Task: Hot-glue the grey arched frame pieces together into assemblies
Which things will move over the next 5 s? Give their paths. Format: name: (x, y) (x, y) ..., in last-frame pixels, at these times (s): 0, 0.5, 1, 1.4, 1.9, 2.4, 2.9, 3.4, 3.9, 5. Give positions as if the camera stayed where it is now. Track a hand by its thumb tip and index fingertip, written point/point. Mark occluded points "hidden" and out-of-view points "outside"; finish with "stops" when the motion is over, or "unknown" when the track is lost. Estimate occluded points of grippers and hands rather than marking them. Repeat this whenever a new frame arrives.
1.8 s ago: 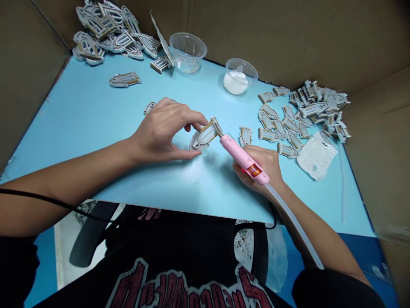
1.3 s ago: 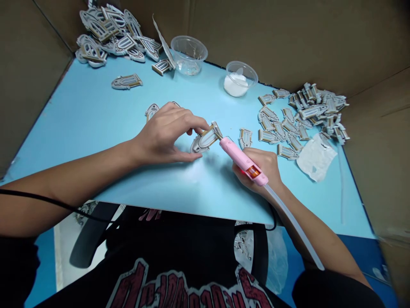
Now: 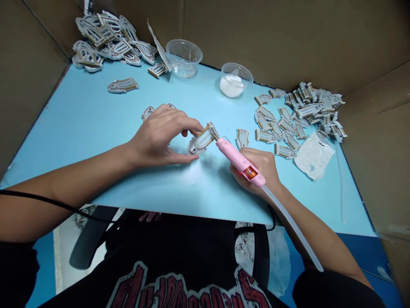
pink hot glue gun: (240, 162) (240, 161) (240, 161) (235, 157) (241, 146) (246, 144) (245, 146) (235, 165) stops
grey arched frame piece: (203, 139) (202, 137) (200, 136) (200, 137) (199, 151) (223, 136) stops
grey arched frame piece: (171, 106) (171, 106) (171, 106) (171, 106) (171, 106) (173, 119) (190, 144) (199, 145) (198, 149) (199, 150)
left hand: (198, 150)/(201, 134) (201, 151)/(201, 132) (198, 146)/(199, 131) (196, 147)/(197, 134) (190, 160)/(193, 145) (181, 136)/(184, 118) (190, 158)/(196, 137) (194, 159)/(209, 131) (195, 161)/(211, 135) (195, 161)/(211, 137)
right hand: (236, 165)/(247, 172) (235, 164)/(247, 173) (232, 163)/(244, 171) (232, 162)/(236, 166) (237, 154)/(241, 157) (239, 153)/(240, 155) (237, 152)/(241, 158) (227, 169)/(236, 175) stops

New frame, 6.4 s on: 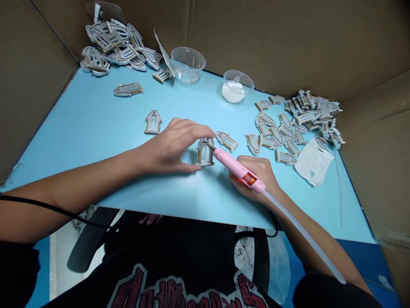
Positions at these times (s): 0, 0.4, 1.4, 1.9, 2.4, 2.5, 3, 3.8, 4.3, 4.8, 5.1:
pink hot glue gun: (239, 170) (240, 170) (233, 171) (241, 154) (243, 152) (243, 151) (242, 154) (233, 170) (236, 169) (239, 170) (239, 171)
grey arched frame piece: (205, 152) (206, 151) (204, 151) (198, 155) (196, 157) (197, 157) (200, 152) (203, 152) stops
left hand: (199, 162)/(215, 138) (200, 164)/(212, 138) (200, 162)/(210, 138) (195, 170)/(204, 138) (190, 168)/(204, 143) (189, 166)/(204, 144) (192, 166)/(197, 153) (196, 164)/(212, 132) (198, 164)/(214, 139) (199, 166)/(206, 145) (201, 166)/(198, 153)
right hand: (232, 172)/(241, 179) (231, 172)/(240, 179) (229, 172)/(231, 175) (240, 161)/(240, 161) (240, 159)/(242, 160) (240, 159)/(242, 160) (239, 161)/(239, 162) (230, 171)/(239, 177) (232, 173)/(243, 179) stops

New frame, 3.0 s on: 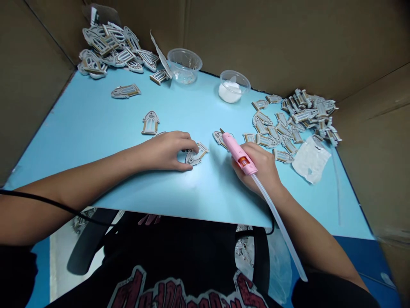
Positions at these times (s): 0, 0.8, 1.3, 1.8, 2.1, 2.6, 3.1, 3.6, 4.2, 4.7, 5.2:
pink hot glue gun: (239, 154) (231, 170) (234, 169) (236, 170) (237, 171) (237, 170) (237, 171) (239, 170) (235, 169) stops
left hand: (190, 167)/(195, 154) (193, 165)/(208, 133) (196, 165)/(210, 140) (197, 166)/(203, 146) (198, 167)/(195, 154) (199, 167)/(197, 151) (199, 167)/(198, 150) (198, 166)/(198, 149) stops
right hand: (236, 161)/(236, 162) (228, 171)/(237, 177) (230, 173)/(240, 178) (231, 173)/(241, 179) (232, 173)/(241, 180) (233, 172)/(243, 181) (233, 173)/(243, 181) (233, 173)/(243, 180) (230, 171)/(237, 177) stops

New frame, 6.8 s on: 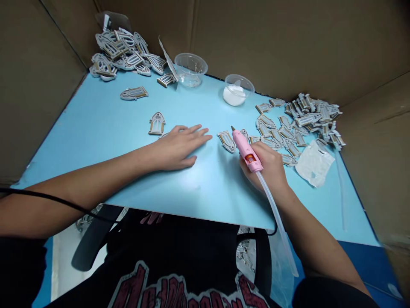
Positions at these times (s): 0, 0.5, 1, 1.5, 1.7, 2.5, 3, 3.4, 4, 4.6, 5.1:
pink hot glue gun: (247, 151) (247, 151) (242, 157) (231, 172) (234, 174) (236, 173) (237, 172) (238, 172) (237, 172) stops
grey arched frame piece: (165, 136) (183, 149) (191, 149) (201, 155) (203, 156) (204, 155) stops
grey arched frame piece: (156, 124) (164, 123) (171, 122) (176, 125) stops
left hand: (193, 154)/(207, 140) (185, 160)/(187, 139) (189, 163)/(199, 134) (197, 165)/(216, 135) (199, 168)/(218, 138) (202, 168)/(217, 138) (201, 167)/(217, 136) (201, 167)/(218, 136) (202, 166)/(216, 135) (203, 166)/(217, 135) (203, 162)/(217, 137)
right hand: (243, 158)/(246, 162) (243, 157)/(247, 161) (236, 163)/(237, 165) (226, 176)/(235, 180) (227, 177)/(237, 182) (229, 177)/(241, 181) (230, 176)/(241, 182) (233, 175)/(243, 183) (231, 174)/(241, 182) (230, 174)/(240, 181) (231, 174)/(238, 179)

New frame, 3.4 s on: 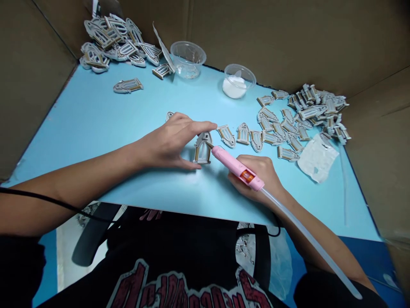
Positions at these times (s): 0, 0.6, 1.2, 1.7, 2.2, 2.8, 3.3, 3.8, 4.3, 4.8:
pink hot glue gun: (238, 169) (236, 169) (235, 168) (233, 168) (245, 148) (247, 147) (246, 149) (236, 168) stops
grey arched frame piece: (203, 148) (202, 148) (202, 148) (203, 149) (199, 152) (196, 153) (193, 157) (202, 152) stops
left hand: (199, 163)/(217, 131) (200, 163)/(214, 130) (201, 163)/(215, 130) (201, 159)/(215, 132) (196, 168)/(207, 135) (192, 167)/(206, 141) (189, 174)/(206, 133) (196, 167)/(216, 128) (197, 167)/(219, 132) (197, 166)/(216, 132)
right hand: (232, 172)/(242, 179) (231, 171)/(241, 178) (229, 171)/(239, 178) (230, 171)/(237, 176) (242, 157)/(247, 162) (243, 156)/(248, 161) (243, 157)/(247, 162) (230, 171)/(241, 176) (232, 171)/(243, 177) (234, 170)/(243, 178)

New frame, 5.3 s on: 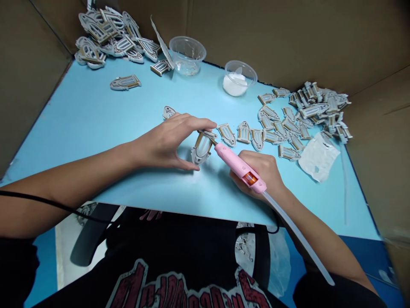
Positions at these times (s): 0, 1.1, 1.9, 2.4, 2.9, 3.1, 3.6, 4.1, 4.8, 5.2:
pink hot glue gun: (240, 168) (240, 166) (241, 167) (241, 168) (243, 167) (241, 168) (240, 165) (237, 155) (247, 146) (246, 147)
grey arched frame piece: (203, 147) (204, 146) (204, 145) (204, 148) (204, 145) (204, 148) (205, 145) (203, 145) (201, 141) (216, 123)
left hand: (198, 165)/(219, 130) (198, 165)/(215, 130) (199, 165)/(215, 129) (200, 166)/(218, 131) (200, 167)/(215, 130) (200, 166)/(216, 129) (200, 165)/(216, 131) (200, 161)/(215, 129) (192, 156)/(192, 157) (177, 133)/(177, 107)
right hand: (235, 168)/(243, 177) (235, 169)/(244, 177) (236, 169)/(245, 177) (236, 168)/(243, 178) (237, 168)/(243, 178) (235, 169)/(243, 178) (233, 168)/(240, 175) (234, 163)/(239, 166) (242, 155)/(247, 159) (242, 154)/(248, 160)

